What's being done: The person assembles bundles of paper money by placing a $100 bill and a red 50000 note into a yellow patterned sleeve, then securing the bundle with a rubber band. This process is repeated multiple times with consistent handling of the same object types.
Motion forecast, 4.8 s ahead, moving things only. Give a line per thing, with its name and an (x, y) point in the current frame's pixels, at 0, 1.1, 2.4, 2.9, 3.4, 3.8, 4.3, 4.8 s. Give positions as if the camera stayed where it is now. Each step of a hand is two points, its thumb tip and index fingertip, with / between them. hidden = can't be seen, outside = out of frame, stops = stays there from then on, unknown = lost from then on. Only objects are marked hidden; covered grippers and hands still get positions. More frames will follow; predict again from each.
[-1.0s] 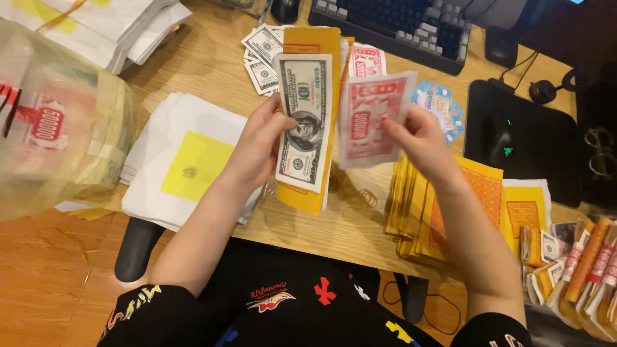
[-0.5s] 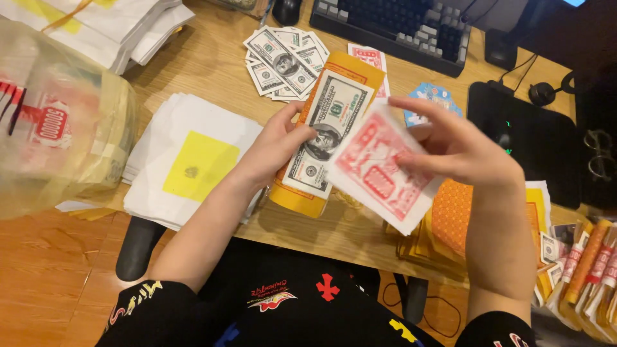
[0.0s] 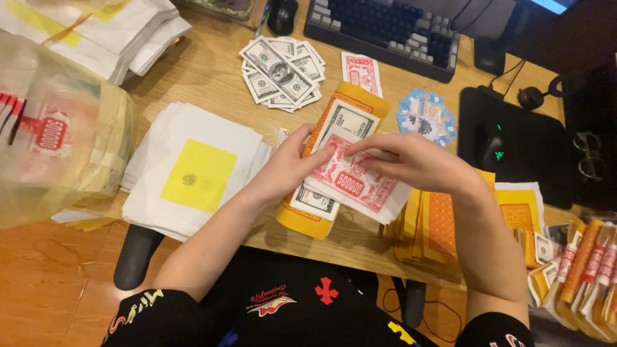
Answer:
yellow paper bundle with $100 bill: (333, 159) (350, 167) (321, 180) (339, 193) (337, 193) (340, 206) (331, 189) (354, 184)
red 50000 note: (359, 177) (354, 181) (324, 184) (339, 199) (337, 196) (338, 211) (332, 194) (353, 198)
yellow rubber band: hidden hidden (344, 183) hidden hidden hidden hidden (379, 198)
left hand: (331, 148)/(331, 128) (337, 166)/(336, 126) (316, 161)/(324, 146) (334, 179)/(345, 167) (332, 177)/(343, 165) (337, 192)/(347, 180) (326, 177)/(336, 163) (354, 186)/(345, 178)
right hand: (369, 169)/(348, 155) (395, 177)/(395, 141) (345, 184)/(345, 179) (346, 180)/(348, 164) (342, 187)/(343, 172) (362, 197)/(360, 204) (390, 201)/(386, 174) (357, 199)/(376, 164)

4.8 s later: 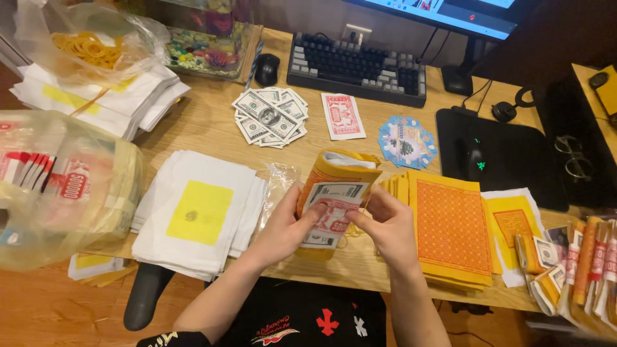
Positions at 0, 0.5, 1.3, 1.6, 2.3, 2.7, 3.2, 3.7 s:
yellow paper bundle with $100 bill: (333, 202) (338, 168) (352, 179) (366, 160) (338, 150) (365, 149) (386, 176) (381, 179)
red 50000 note: (334, 216) (342, 196) (356, 160) (346, 175) (341, 165) (361, 165) (378, 189) (374, 191)
yellow rubber band: (359, 214) hidden hidden (314, 172) (342, 167) (362, 166) (378, 187) (374, 189)
left hand: (329, 203)/(322, 197) (361, 199)/(346, 185) (312, 216)/(339, 181) (311, 156)/(316, 162) (323, 144)/(329, 136) (347, 173)/(348, 164) (363, 206)/(355, 198) (349, 207)/(344, 200)
right hand: (339, 217)/(352, 183) (355, 183)/(373, 151) (345, 199)/(360, 180) (364, 176)/(381, 155) (363, 164)/(354, 154) (373, 162)/(368, 161) (390, 156)/(389, 141) (401, 160)/(410, 145)

